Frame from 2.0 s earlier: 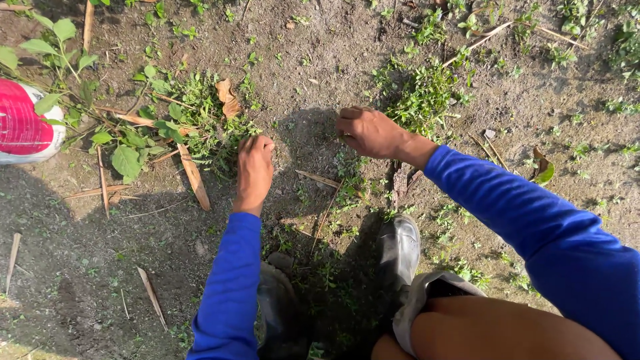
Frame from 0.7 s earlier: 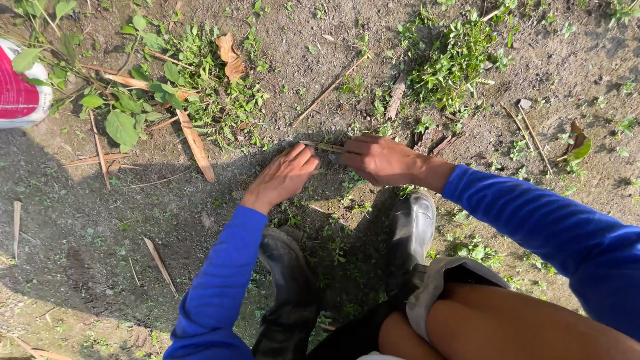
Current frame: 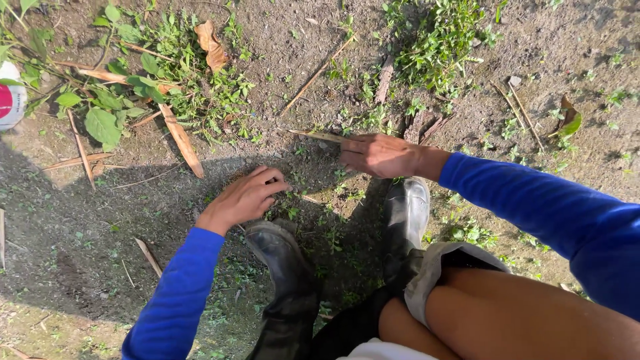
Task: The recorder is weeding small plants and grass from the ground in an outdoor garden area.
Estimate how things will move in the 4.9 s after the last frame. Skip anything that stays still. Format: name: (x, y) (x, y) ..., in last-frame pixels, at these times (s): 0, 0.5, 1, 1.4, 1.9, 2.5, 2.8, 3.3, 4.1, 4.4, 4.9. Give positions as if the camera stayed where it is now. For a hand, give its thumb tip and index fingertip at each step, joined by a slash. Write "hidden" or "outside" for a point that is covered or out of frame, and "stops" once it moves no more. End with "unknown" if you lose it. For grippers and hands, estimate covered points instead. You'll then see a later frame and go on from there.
left hand: (271, 203)/(286, 191) (290, 191)/(291, 182) (287, 175)/(300, 169) (288, 182)/(296, 179) (291, 186)/(288, 179) (292, 189)/(290, 185) (315, 196)/(312, 189) (310, 190)/(310, 187) (322, 228)/(324, 226) (322, 205)/(325, 201) (344, 150)/(347, 121)
right hand: (363, 166)/(341, 161) (354, 173)/(344, 169) (336, 161)/(333, 153) (354, 169)/(334, 163) (353, 164)/(339, 159) (345, 183)/(332, 180) (346, 193)/(336, 185) (334, 186)/(330, 180) (359, 197)/(348, 191) (362, 167)/(346, 162) (373, 161)/(356, 148)

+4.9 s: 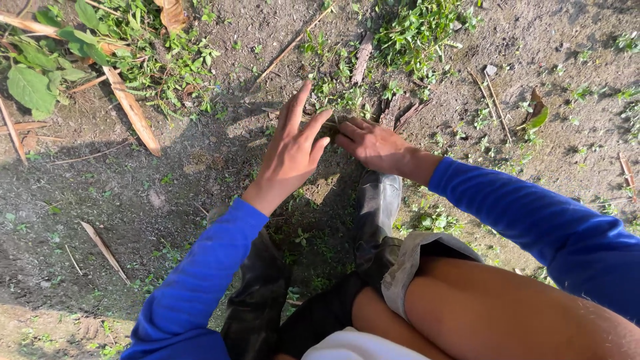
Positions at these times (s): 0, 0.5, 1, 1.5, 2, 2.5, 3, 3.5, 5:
loose clump of green weeds: (420, 34) (420, 34) (420, 34) (420, 34) (420, 34) (420, 34) outside (395, 38) (395, 38)
left hand: (325, 139)/(329, 109) (310, 136)/(318, 126) (322, 124)/(320, 109) (316, 115)/(319, 107) (328, 93)/(322, 88) (337, 88)/(332, 50) (388, 47)/(388, 41) (366, 44)/(368, 19) outside
right hand: (355, 150)/(337, 136) (357, 113)/(354, 103) (348, 112)/(344, 97) (341, 103)/(343, 90) (352, 88)/(355, 81) (427, 28)/(428, 16) (424, 15)/(426, 12) unknown

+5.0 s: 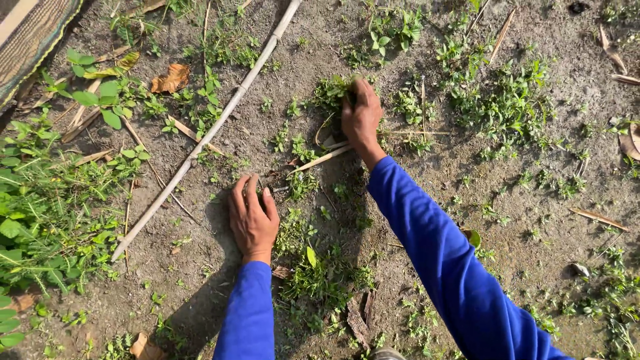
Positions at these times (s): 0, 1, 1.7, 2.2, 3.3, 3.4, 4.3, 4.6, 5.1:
small tuft of weeds: (333, 95) (337, 94) (323, 85) (286, 101) (285, 152) (287, 153) (281, 182) (307, 206) hidden
left hand: (266, 189)/(255, 176) (261, 192)/(251, 177) (258, 190)/(249, 176) (257, 191)/(248, 177) (253, 190)/(245, 178) (253, 191)/(245, 179) (264, 194)/(254, 178) (259, 194)/(251, 177) (244, 193)/(241, 177)
right hand: (346, 92)/(356, 84) (334, 100)/(334, 95) (330, 91)/(335, 89) (294, 122)/(293, 96) (299, 157)/(295, 148) (300, 157)/(297, 145) (297, 190)/(286, 173) (322, 213)/(309, 198) (278, 216)/(272, 202)

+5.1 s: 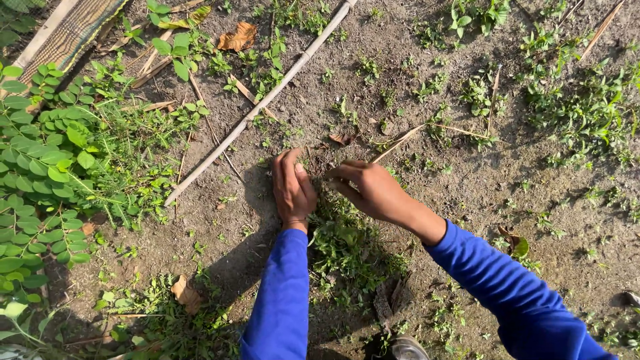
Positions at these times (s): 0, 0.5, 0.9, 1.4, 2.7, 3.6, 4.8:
left hand: (299, 164)/(298, 148) (297, 159)/(290, 146) (299, 158)/(290, 146) (296, 157)/(283, 145) (296, 160)/(286, 149) (296, 161)/(287, 148) (292, 157)/(281, 146)
right hand: (329, 190)/(325, 175) (293, 135)/(297, 126) (287, 131)/(288, 120) (274, 126)/(272, 116) (272, 62)/(282, 58) (271, 52)/(270, 42) (225, 52)/(229, 56)

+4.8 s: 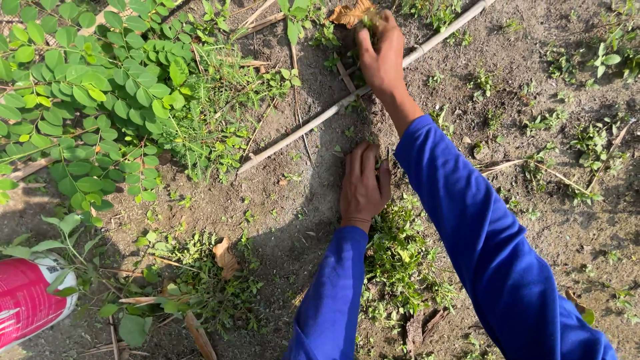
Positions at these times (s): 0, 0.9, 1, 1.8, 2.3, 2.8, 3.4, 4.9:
broad-leaved weed sprig: (294, 14) outside outside (318, 6) (310, 13) (316, 26) (319, 28) (396, 115)
left hand: (385, 159)/(378, 143) (388, 170)/(379, 149) (386, 168)/(374, 148) (371, 169)/(367, 159) (375, 178)/(373, 164) (372, 185)/(367, 182) (387, 197)/(372, 179) (364, 243)/(363, 231)
right hand: (366, 21)/(365, 27) (312, 28)/(323, 21) (311, 30)/(323, 22) (314, 33)/(317, 38) (310, 36)/(317, 44) (319, 55)/(315, 39) (312, 51)/(316, 48) (392, 131)/(397, 120)

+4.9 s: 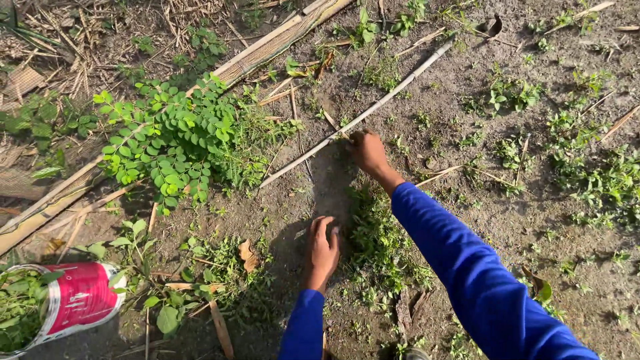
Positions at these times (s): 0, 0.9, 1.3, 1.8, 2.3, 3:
broad-leaved weed sprig: (347, 138) (351, 177) (353, 194) stops
left hand: (336, 229)/(334, 220) (252, 335)/(256, 325) (247, 333)/(249, 323) (262, 328)/(259, 318) (260, 312)/(254, 301) (259, 269)/(262, 262)
right hand: (347, 150)/(349, 142) (339, 172)/(344, 158) (334, 166)/(337, 163) (303, 251)/(302, 245) (267, 267)/(268, 257) (268, 263)/(263, 255)

